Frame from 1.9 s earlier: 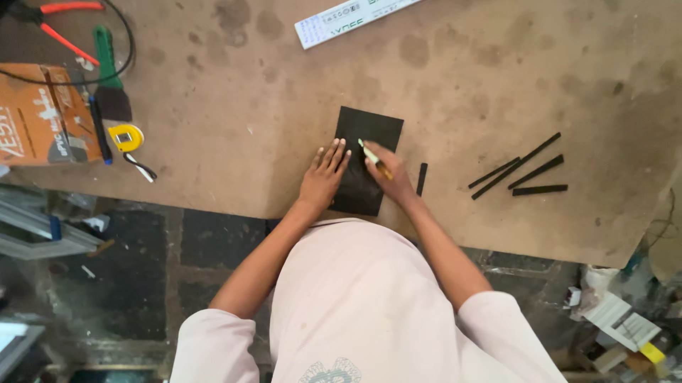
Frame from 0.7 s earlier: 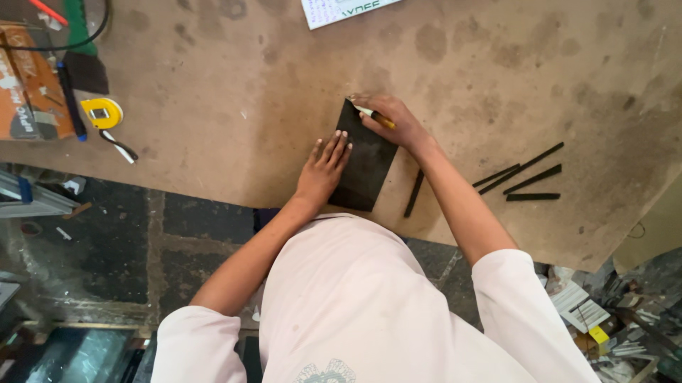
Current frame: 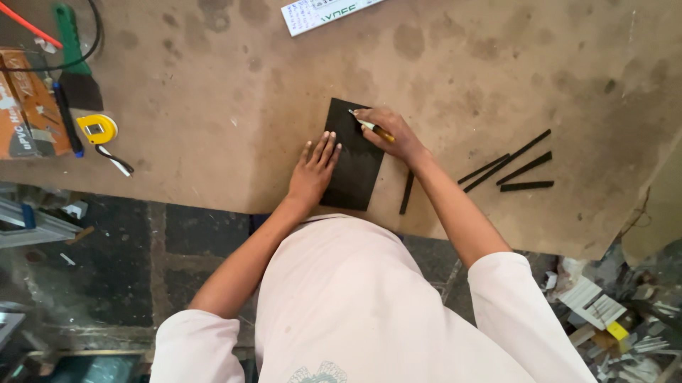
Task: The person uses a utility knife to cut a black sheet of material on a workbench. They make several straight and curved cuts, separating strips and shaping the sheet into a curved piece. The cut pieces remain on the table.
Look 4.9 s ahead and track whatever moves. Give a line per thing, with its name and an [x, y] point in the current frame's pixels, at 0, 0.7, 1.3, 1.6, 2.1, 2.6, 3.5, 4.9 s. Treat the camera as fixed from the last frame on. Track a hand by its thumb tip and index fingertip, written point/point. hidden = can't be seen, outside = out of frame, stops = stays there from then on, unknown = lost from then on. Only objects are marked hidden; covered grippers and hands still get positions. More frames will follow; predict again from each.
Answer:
black glass sheet: [353, 156] [353, 156] [353, 156] [353, 156] [353, 156] [354, 153] [325, 218] [326, 211]
white and yellow cutter: [372, 128] [393, 167] [380, 206] [371, 228] [390, 254] [404, 239] [341, 262] [350, 243]
left hand: [324, 171]/[337, 144] [324, 195]/[342, 144] [320, 201]/[335, 149] [318, 203]/[331, 152] [312, 200]/[324, 149] [360, 162]/[342, 129] [314, 232]/[342, 215] [308, 223]/[342, 211]
right hand: [364, 132]/[358, 117] [385, 167]/[385, 153] [374, 203]/[377, 192] [367, 224]/[370, 212] [385, 249]/[386, 239] [408, 237]/[401, 226] [347, 258]/[336, 254] [352, 238]/[346, 231]

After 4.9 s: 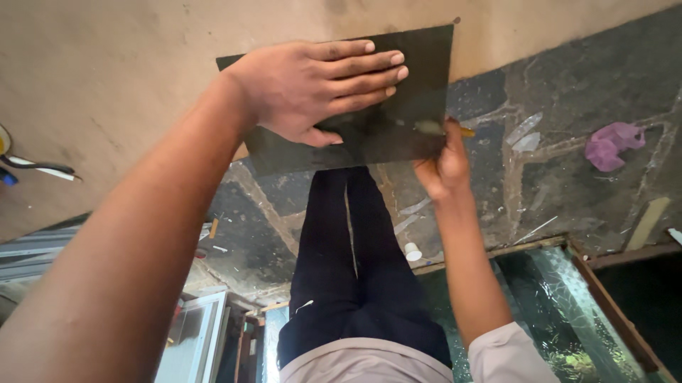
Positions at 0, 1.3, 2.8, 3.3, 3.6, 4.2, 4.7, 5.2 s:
black glass sheet: [346, 104] [317, 106] [347, 119] [346, 114] [340, 124] [347, 83] [350, 83] [291, 18]
white and yellow cutter: [450, 130] [390, 187] [447, 149] [446, 146] [439, 156] [445, 166] [456, 185] [513, 182]
curved triangular black offcut: hidden hidden hidden hidden hidden [410, 157] [426, 174] [491, 149]
left hand: [332, 143]/[390, 82] [298, 141]/[366, 131] [357, 162]/[397, 101] [359, 158]/[390, 89] [362, 154]/[394, 83] [370, 121]/[409, 50] [371, 117]/[411, 47] [327, 9]/outside
right hand: [452, 118]/[433, 110] [370, 184]/[368, 181] [416, 158]/[423, 169] [417, 158]/[429, 170] [408, 156]/[420, 164] [419, 161]/[430, 163] [432, 178]/[441, 185] [499, 165]/[505, 167]

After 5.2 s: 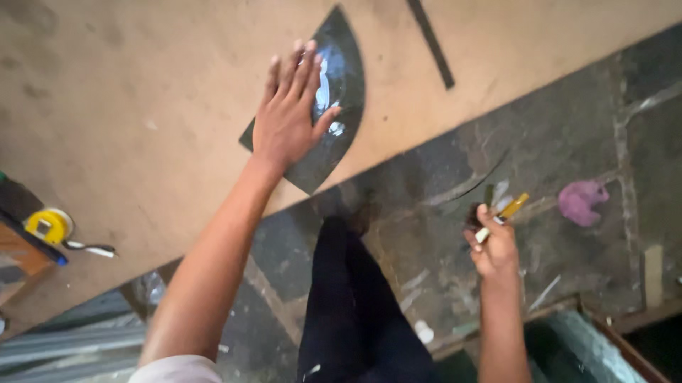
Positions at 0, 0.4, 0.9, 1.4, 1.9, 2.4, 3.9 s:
black glass sheet: [318, 112] [314, 94] [315, 90] [301, 82] [272, 60] [257, 24] [282, 23]
white and yellow cutter: [501, 218] [506, 151] [497, 74] [499, 47] [478, 46] [374, 36] [375, 56]
curved triangular black offcut: [480, 197] [508, 88] outside stops
left hand: [340, 105]/[316, 49] [332, 88]/[294, 37] [329, 89]/[295, 42] [321, 83]/[284, 35] [301, 59]/[258, 16] [291, 39]/outside [342, 68]/[277, 62]
right hand: [486, 205]/[492, 207] [499, 131]/[480, 126] [470, 79]/[463, 71] [491, 56]/[498, 23] [491, 4]/[449, 19] [380, 34]/[359, 34] [363, 58]/[358, 41]

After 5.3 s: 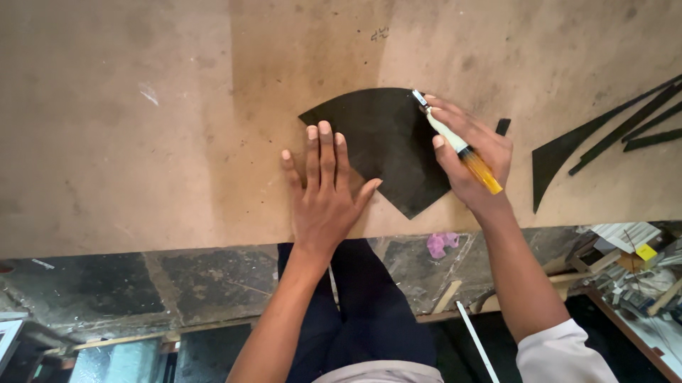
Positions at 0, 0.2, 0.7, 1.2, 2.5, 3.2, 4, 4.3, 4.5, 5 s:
white and yellow cutter: [456, 143] [459, 141] [444, 158] [361, 156] [357, 145] [347, 141] [343, 139] [346, 137] [347, 136] [349, 153]
left hand: [379, 181]/[336, 134] [380, 180]/[337, 134] [379, 177]/[337, 131] [364, 167]/[323, 129] [349, 154]/[317, 121] [347, 153]/[316, 121] [341, 150]/[313, 118] [343, 150]/[313, 116] [342, 148]/[311, 115] [331, 147]/[307, 113]
right hand: [439, 134]/[436, 110] [439, 134]/[436, 109] [424, 152]/[422, 130] [343, 147]/[337, 125] [340, 131]/[337, 109] [335, 130]/[329, 108] [333, 126]/[321, 106] [335, 125]/[325, 105] [337, 121]/[325, 103] [339, 140]/[327, 125]

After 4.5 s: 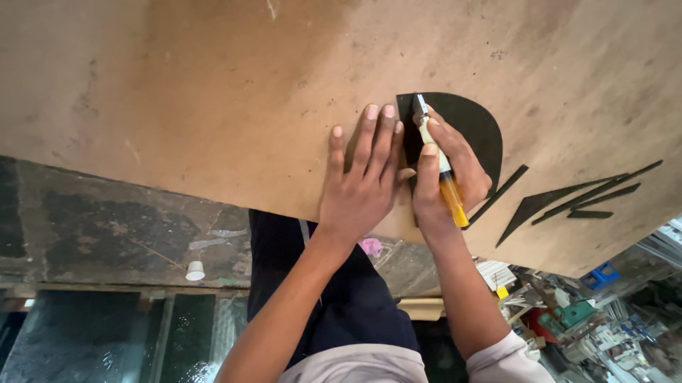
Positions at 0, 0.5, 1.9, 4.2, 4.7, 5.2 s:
black glass sheet: [458, 143] [458, 143] [458, 143] hidden [411, 145] [397, 184]
white and yellow cutter: [441, 162] [435, 177] [436, 227] [577, 332] [497, 318] [407, 240]
left hand: [410, 166]/[393, 120] [401, 160]/[393, 118] [390, 154]/[388, 108] unknown
right hand: [434, 143]/[434, 122] [427, 161]/[425, 143] [423, 212]/[421, 200] [555, 324]/[543, 312] [486, 323]/[473, 303] [401, 235]/[392, 231]

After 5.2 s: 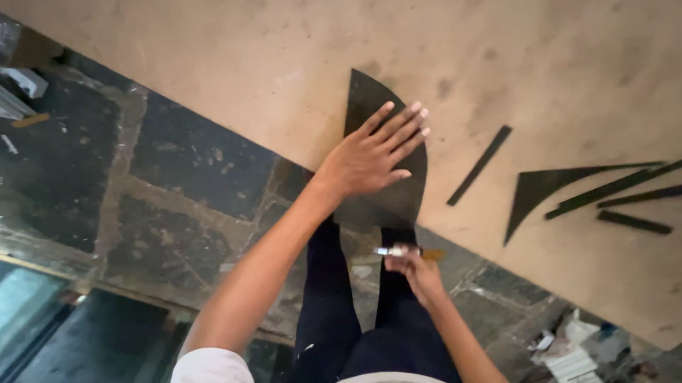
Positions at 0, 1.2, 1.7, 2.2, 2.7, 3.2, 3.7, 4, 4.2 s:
black glass sheet: [384, 154] [364, 160] stops
white and yellow cutter: [410, 253] [402, 227] [394, 229] [394, 230] [396, 222] [397, 224] [397, 227] stops
left hand: [407, 168]/[424, 121] [321, 167]/[313, 189] [318, 165]/[312, 187] [317, 163]/[311, 184] [319, 162]/[311, 181] stops
right hand: [404, 247]/[396, 245] [388, 222]/[377, 217] [380, 225]/[366, 226] [380, 230]/[371, 225] [383, 225]/[373, 222] [383, 219]/[381, 209] [383, 218]/[377, 212] [381, 219]/[375, 212] [381, 219]/[371, 215]

